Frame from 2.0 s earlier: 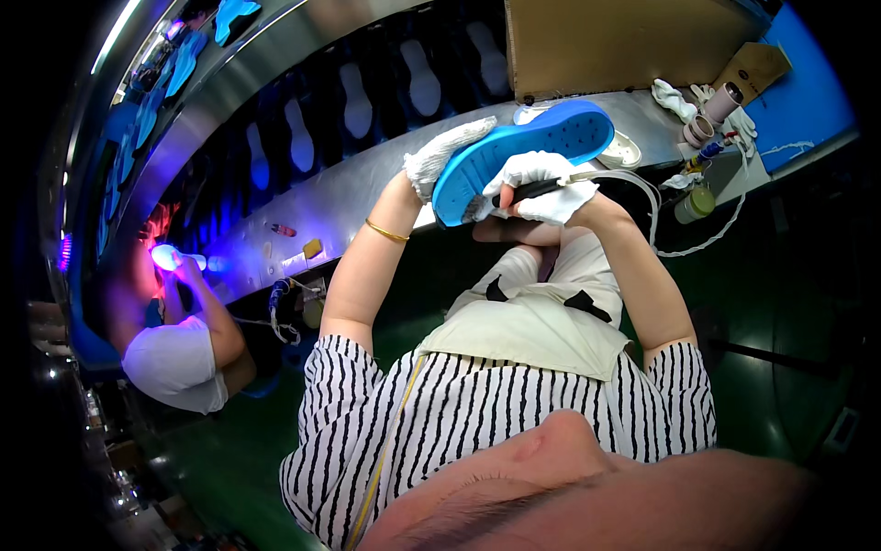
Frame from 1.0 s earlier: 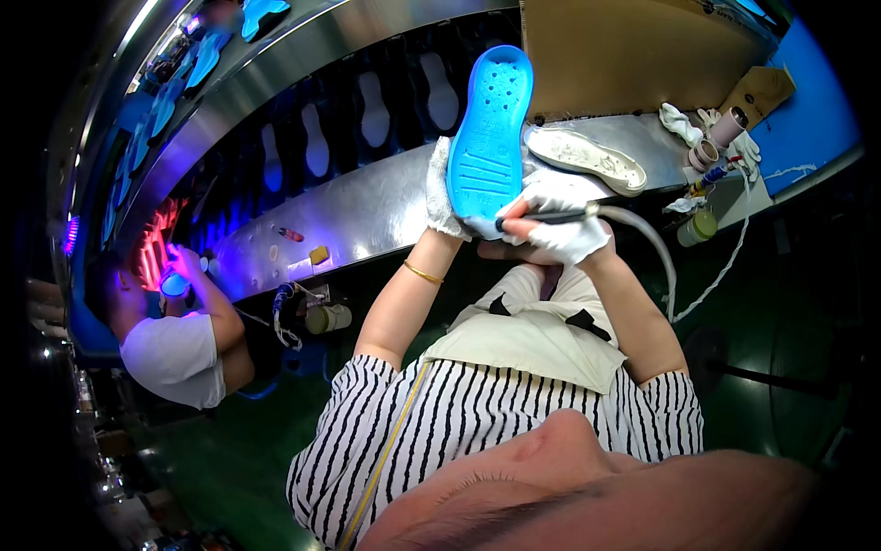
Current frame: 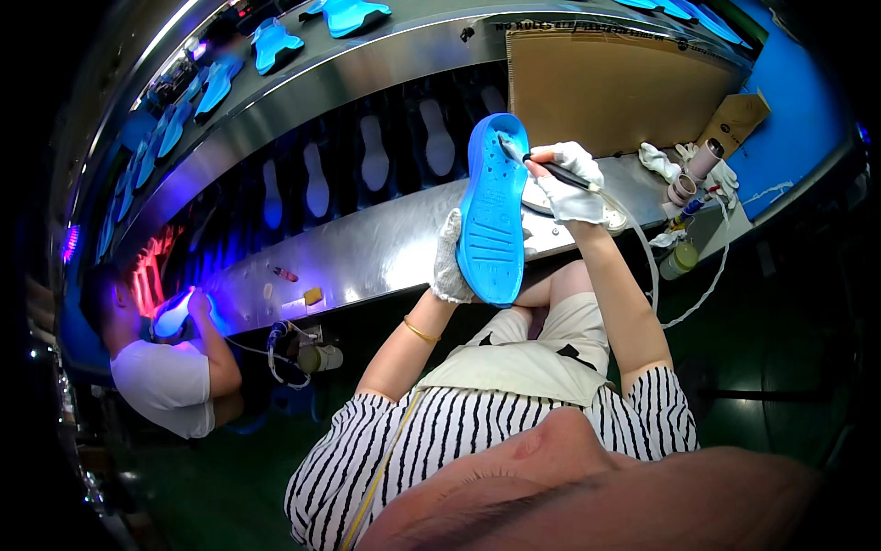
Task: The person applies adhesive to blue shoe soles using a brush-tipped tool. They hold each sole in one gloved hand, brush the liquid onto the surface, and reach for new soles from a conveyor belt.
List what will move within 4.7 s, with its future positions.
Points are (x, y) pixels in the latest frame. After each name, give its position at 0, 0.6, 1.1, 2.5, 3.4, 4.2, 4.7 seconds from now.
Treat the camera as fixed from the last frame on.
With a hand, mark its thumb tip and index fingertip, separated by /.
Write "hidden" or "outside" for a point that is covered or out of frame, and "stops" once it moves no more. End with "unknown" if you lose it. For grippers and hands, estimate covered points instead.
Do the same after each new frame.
brush tool with black handle and hose: (551, 168) (540, 238) (603, 234) (575, 258) (545, 299) (547, 311) (526, 284)
blue shoe sole: (493, 209) (465, 174) outside outside hidden hidden hidden
blue shoe sole: (352, 15) (352, 15) (352, 15) (460, 309) (503, 294) (487, 247) (423, 210)
left hand: (448, 210)/(501, 204) (419, 173)/(466, 170) (435, 15)/(435, 6) (397, 245)/(474, 234) (447, 239)/(505, 230) (436, 247)/(504, 226) (368, 236)/(451, 174)
right hand: (527, 169)/(533, 164) (531, 235)/(525, 231) (579, 229)/(590, 220) (543, 254)/(551, 245) (522, 302)/(529, 290) (529, 310)/(534, 306) (514, 290)/(517, 282)

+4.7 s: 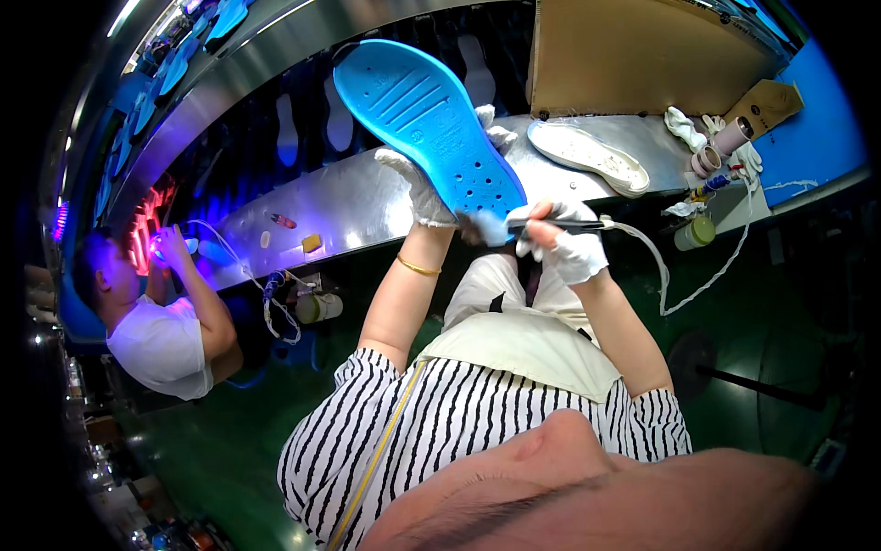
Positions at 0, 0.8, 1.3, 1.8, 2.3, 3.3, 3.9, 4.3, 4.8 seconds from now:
brush tool with black handle and hose: (541, 225) (527, 233) (530, 230) (541, 197) (554, 192) (529, 218) (541, 218) (536, 233) (539, 225)
blue shoe sole: (434, 134) (493, 142) (484, 173) (479, 166) (451, 189) (484, 192) (472, 171) (489, 143) (469, 126)
left hand: (369, 162)/(466, 100) (466, 130)/(494, 128) (499, 125)/(502, 138) (489, 120)/(499, 134) (419, 142)/(470, 146) (435, 161)/(489, 150) (409, 147)/(480, 129) (427, 161)/(497, 142) (409, 152)/(475, 116)
right hand: (528, 229)/(531, 222) (512, 252)/(509, 240) (509, 245)/(506, 235) (524, 216)/(524, 210) (535, 197)/(543, 184) (512, 226)/(513, 202) (523, 226)/(526, 208) (521, 234)/(523, 225) (518, 233)/(519, 225)

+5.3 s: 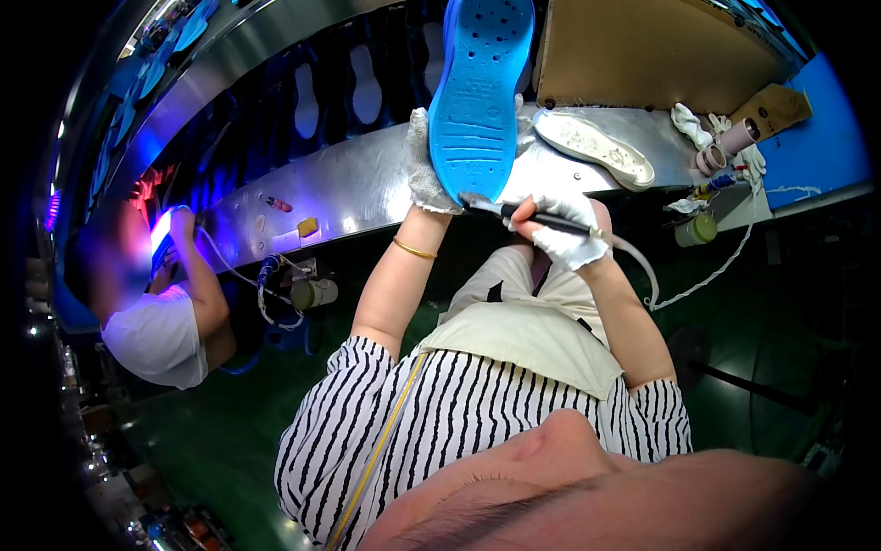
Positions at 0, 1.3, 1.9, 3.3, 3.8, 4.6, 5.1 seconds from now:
brush tool with black handle and hose: (537, 218) (566, 190) (517, 225) (527, 222) (539, 223) (554, 201) (656, 163)
blue shoe sole: (478, 94) (528, 141) (491, 125) (486, 203) (486, 209) (480, 193) outside
left hand: (408, 112)/(482, 88) (483, 105)/(519, 129) (443, 130)/(489, 118) (437, 189)/(495, 170) (440, 187)/(493, 176) (420, 168)/(489, 157) outside
right hand: (521, 230)/(520, 222) (553, 204)/(552, 196) (504, 230)/(507, 225) (502, 214)/(505, 214) (525, 230)/(530, 223) (539, 204)/(547, 195) (655, 163)/(667, 161)

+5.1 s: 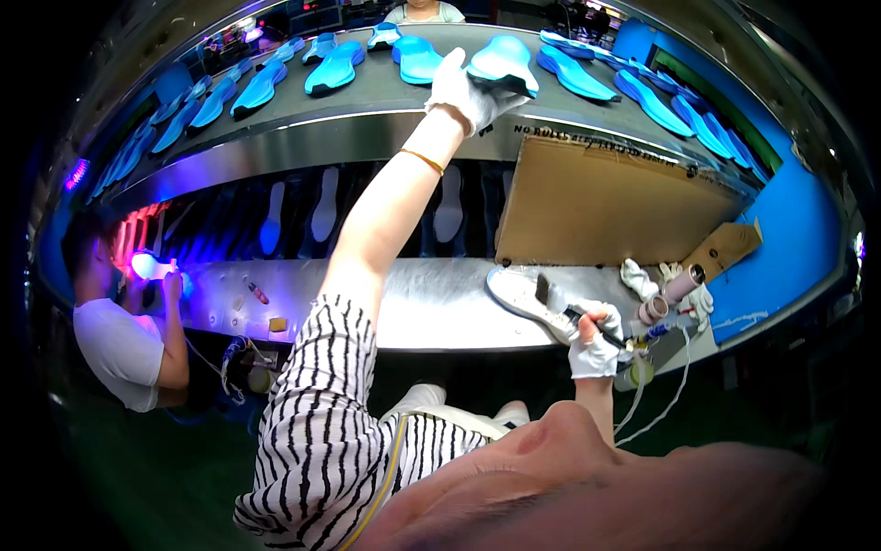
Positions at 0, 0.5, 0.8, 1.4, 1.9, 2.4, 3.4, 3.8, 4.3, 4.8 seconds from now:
brush tool with black handle and hose: (581, 320) (601, 299) (607, 292) (596, 247) (571, 239) (542, 265) (551, 313) (547, 307) (522, 284) (534, 279)
blue shoe sole: (502, 65) (519, 53) (519, 53) (519, 53) (519, 53) (519, 53) hidden hidden hidden hidden
blue shoe sole: (416, 58) (416, 58) (419, 67) (404, 230) (504, 293) (502, 283) (498, 240) (464, 199) (484, 174) (512, 214)
left hand: (464, 67)/(497, 57) (478, 84)/(478, 53) (440, 100)/(436, 88) (332, 84)/(350, 124) (447, 217)/(514, 226) (456, 208)/(515, 227) (450, 212)/(536, 228) (399, 190)/(510, 170) (421, 157)/(515, 165) (505, 164)/(524, 195)
right hand: (580, 319)/(591, 317) (585, 300)/(600, 292) (593, 289)/(608, 279) (596, 252)/(603, 239) (553, 234)/(566, 226) (525, 260)/(536, 248) (534, 316)/(542, 306) (532, 313)/(535, 301) (509, 295)/(517, 282) (515, 294)/(518, 285)

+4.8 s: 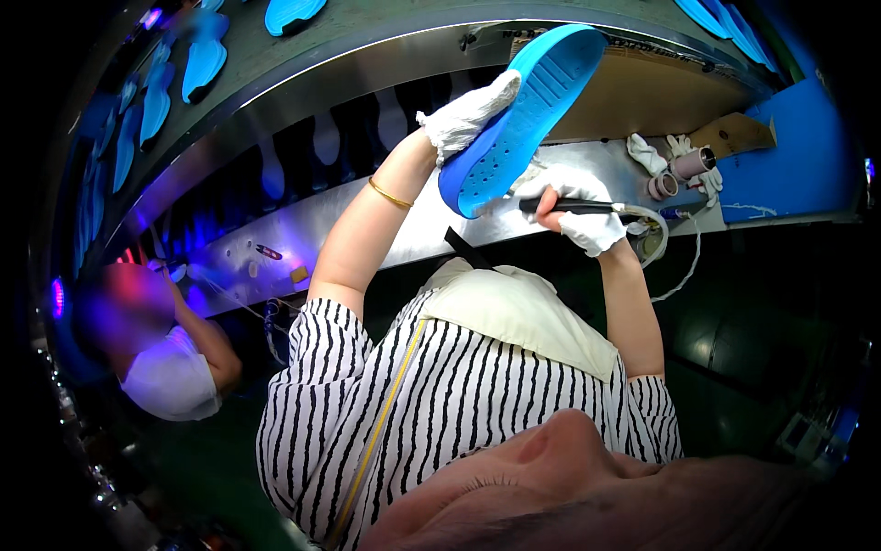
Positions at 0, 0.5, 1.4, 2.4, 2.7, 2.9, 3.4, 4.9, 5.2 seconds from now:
brush tool with black handle and hose: (557, 205) (587, 205) (604, 193) (564, 233) (597, 210) (599, 216) (567, 252) (576, 232) (603, 240)
blue shoe sole: (520, 121) (539, 137) (482, 187) (514, 168) (517, 169) (537, 155) (525, 127) (570, 194) (566, 174)
left hand: (510, 80)/(530, 96) (555, 88)/(544, 103) (455, 134)/(509, 146) (464, 135)/(524, 126) (444, 151)/(528, 129) (465, 157)/(543, 132) (453, 146)/(533, 111) (557, 151)/(556, 167) (525, 127)/(550, 149)
right hand: (540, 222)/(543, 213) (584, 219)/(584, 217) (586, 192)/(599, 181) (548, 237)/(554, 228) (574, 212)/(578, 206) (576, 217)/(583, 215) (545, 252)/(552, 253) (555, 246)/(557, 239) (583, 249)/(587, 240)

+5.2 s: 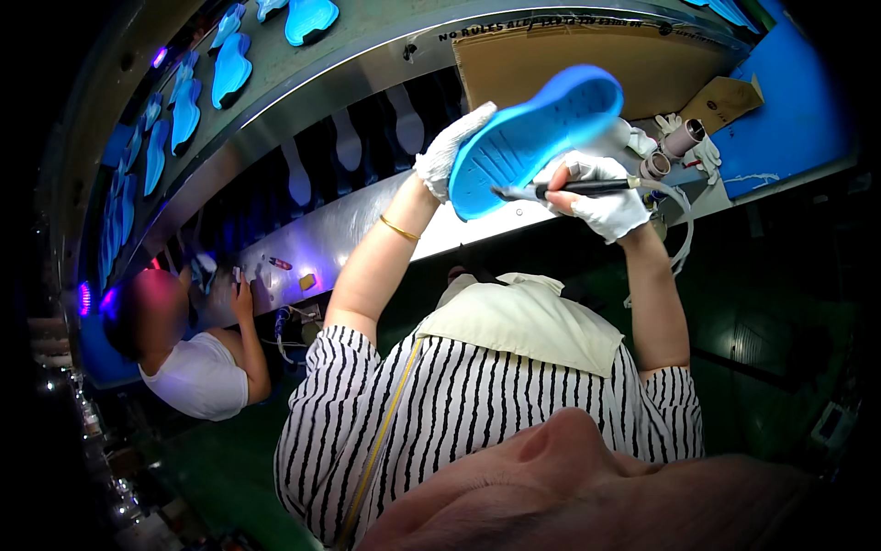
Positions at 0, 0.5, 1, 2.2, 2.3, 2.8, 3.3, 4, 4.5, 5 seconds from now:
brush tool with black handle and hose: (567, 189) (552, 180) (524, 190) (549, 162) (563, 171) (602, 173) (581, 169) (562, 164) (576, 165) (484, 157)
blue shoe sole: (530, 141) (507, 132) (502, 132) (493, 111) (489, 95) outside stops
blue shoe sole: (311, 18) (311, 18) (311, 18) (311, 18) (311, 18) (311, 18) (311, 18) (271, 92) (462, 212) (469, 206)
left hand: (485, 106)/(518, 125) (455, 122)/(513, 119) (456, 128)/(512, 123) (442, 98)/(480, 93) (426, 77)/(483, 75) outside (345, 27)/(334, 16) (202, 130)/(148, 130) (360, 140)/(442, 121) (396, 137)/(455, 116)
right hand: (549, 201)/(551, 191) (520, 182)/(525, 179) (504, 179)/(509, 178) (546, 165)/(542, 157) (557, 170)/(556, 164) (578, 167)/(588, 159) (559, 170)/(567, 159) (532, 168)/(542, 156) (540, 165)/(553, 156) (451, 154)/(466, 141)

